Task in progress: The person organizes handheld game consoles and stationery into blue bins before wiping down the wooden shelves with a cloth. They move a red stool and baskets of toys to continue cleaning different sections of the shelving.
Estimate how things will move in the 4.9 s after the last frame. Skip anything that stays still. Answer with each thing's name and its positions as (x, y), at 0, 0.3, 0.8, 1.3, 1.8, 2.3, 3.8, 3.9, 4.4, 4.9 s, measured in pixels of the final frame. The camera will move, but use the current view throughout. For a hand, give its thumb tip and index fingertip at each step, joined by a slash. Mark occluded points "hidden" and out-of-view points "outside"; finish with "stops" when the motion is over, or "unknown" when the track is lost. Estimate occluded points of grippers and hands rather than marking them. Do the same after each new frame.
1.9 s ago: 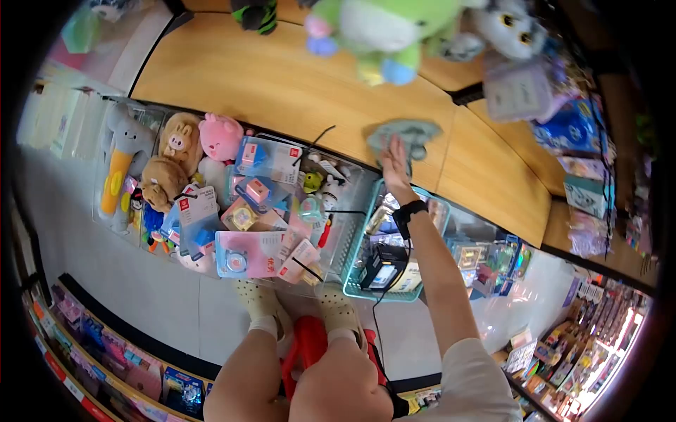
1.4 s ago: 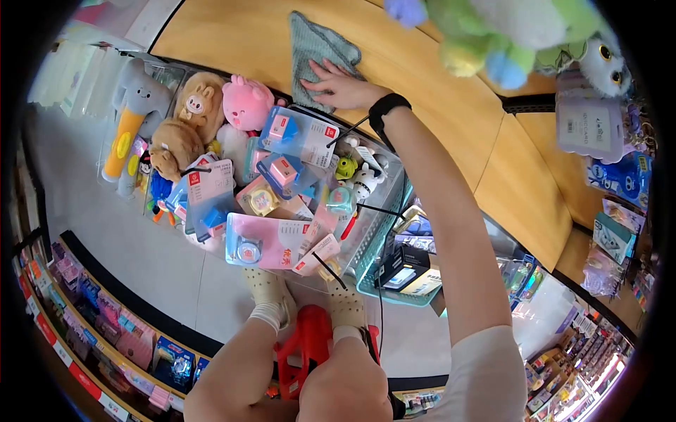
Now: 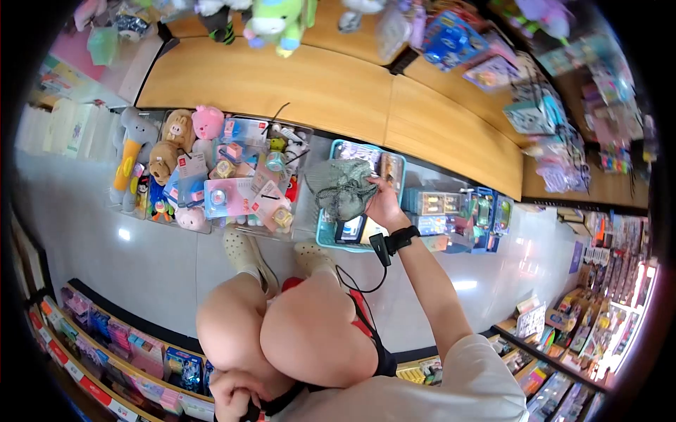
gray-green cleaning cloth: (341, 187) (421, 253) (507, 329) (471, 322) (428, 227) (396, 114) (286, 87) (309, 94) (317, 75) (234, 51)
left hand: (243, 389)/(258, 386) (261, 390)/(275, 388) (266, 400)/(276, 396) (252, 409)/(264, 406) (204, 378)/(209, 377) (201, 304)/(205, 300) (210, 371)/(219, 363) (203, 376)/(214, 367) (135, 230)/(133, 236) (140, 212)/(142, 222)
right hand: (370, 179)/(357, 178) (453, 250)/(443, 246) (501, 332)/(503, 328) (483, 329)/(485, 325) (451, 224)/(451, 223) (375, 104)/(386, 103) (283, 102)/(282, 101) (308, 106)/(308, 103) (300, 66)/(316, 74) (214, 59)/(233, 56)

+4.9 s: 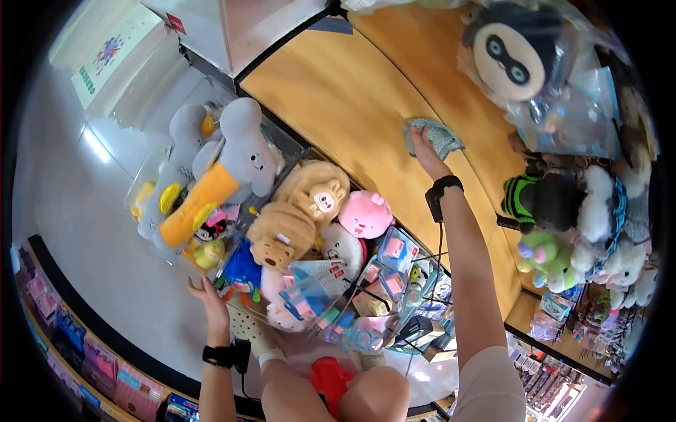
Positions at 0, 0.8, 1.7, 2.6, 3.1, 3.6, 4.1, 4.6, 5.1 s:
gray-green cleaning cloth: (435, 137) (388, 103) (469, 224) hidden hidden (458, 253) (399, 186) (328, 101) (378, 95)
right hand: (413, 128)/(418, 128) (366, 118)/(366, 106) (453, 245)/(451, 238) (420, 300)/(421, 293) (428, 298)/(423, 295) (465, 248)/(462, 242) (391, 174)/(389, 164) (298, 114)/(294, 95) (347, 88)/(354, 79)

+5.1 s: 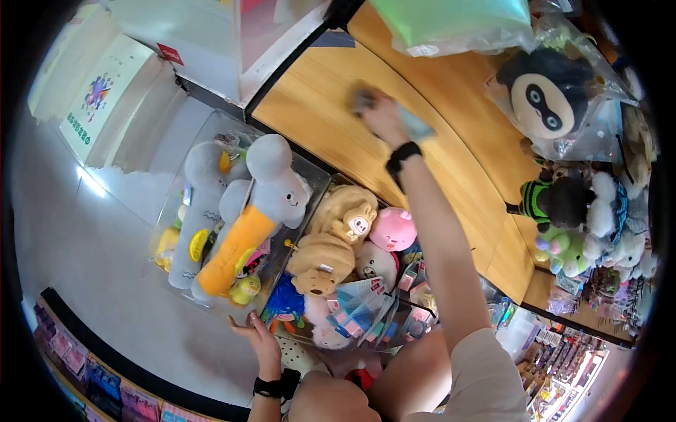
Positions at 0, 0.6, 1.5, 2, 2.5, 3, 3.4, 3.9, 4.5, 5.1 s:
gray-green cleaning cloth: (393, 111) (457, 160) (483, 199) (387, 72) (285, 62) (279, 96) (354, 122) (457, 175) (436, 154) (336, 134)
left hand: (253, 316)/(229, 313) (254, 318)/(230, 314) (250, 317)/(228, 312) (253, 318)/(229, 314) (255, 317)/(229, 315) (255, 317)/(231, 314) (255, 316)/(231, 314) (247, 321)/(223, 319) (319, 346)/(289, 338) (321, 347)/(291, 339)
right hand: (362, 107)/(366, 96) (442, 144)/(446, 142) (473, 200)/(474, 199) (364, 80)/(378, 72) (286, 88)/(280, 71) (300, 134)/(277, 117) (370, 170)/(349, 155) (465, 193)/(460, 183) (414, 163)/(407, 158) (344, 172)/(334, 163)

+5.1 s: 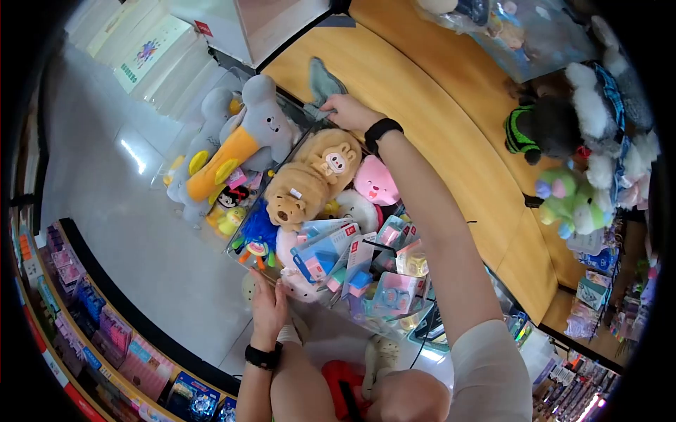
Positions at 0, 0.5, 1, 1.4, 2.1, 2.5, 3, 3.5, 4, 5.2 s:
gray-green cleaning cloth: (323, 84) (370, 98) (343, 91) (443, 133) (537, 217) (572, 268) (544, 269) (543, 259) (522, 356) (446, 404)
left hand: (280, 283)/(253, 268) (278, 284)/(253, 269) (280, 286)/(256, 270) (280, 285)/(256, 266) (244, 315)/(230, 294) (238, 390)/(235, 377) outside/(263, 420) (327, 412)/(321, 404) (385, 417)/(382, 409) (288, 421)/(287, 420)
right hand: (329, 117)/(322, 110) (390, 87)/(388, 93) (335, 116)/(324, 108) (437, 154)/(432, 153) (545, 227)/(546, 225) (577, 273)/(576, 271) (539, 267)/(537, 267) (533, 267)/(535, 266) (538, 361)/(537, 352) (455, 404)/(452, 401)

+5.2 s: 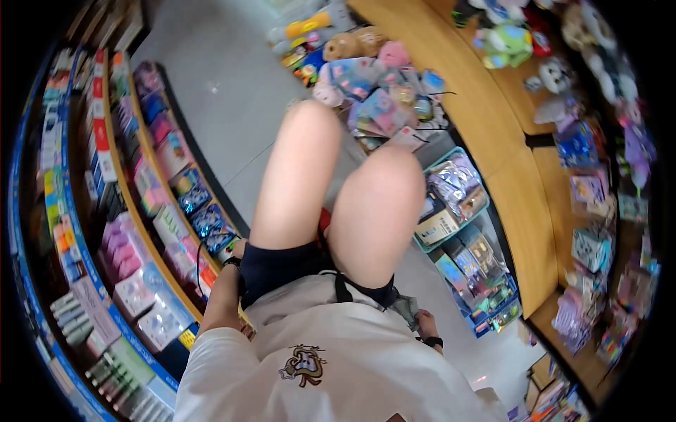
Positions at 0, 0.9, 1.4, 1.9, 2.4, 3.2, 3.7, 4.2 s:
gray-green cleaning cloth: (406, 310) (396, 280) (403, 281) (148, 243) (95, 205) (99, 212) stops
red plastic stool: (324, 220) (305, 224) stops
left hand: (250, 249)/(250, 251) (234, 324)/(240, 320) (296, 274)/(295, 263) (199, 292)/(172, 234) (99, 197)/(95, 191) (75, 285)/(72, 276) outside outside
right hand: (416, 314)/(413, 310) (404, 285)/(404, 285) (413, 281)/(422, 275) (193, 303)/(170, 297) (220, 239)/(209, 222) (126, 274)/(143, 273) unknown

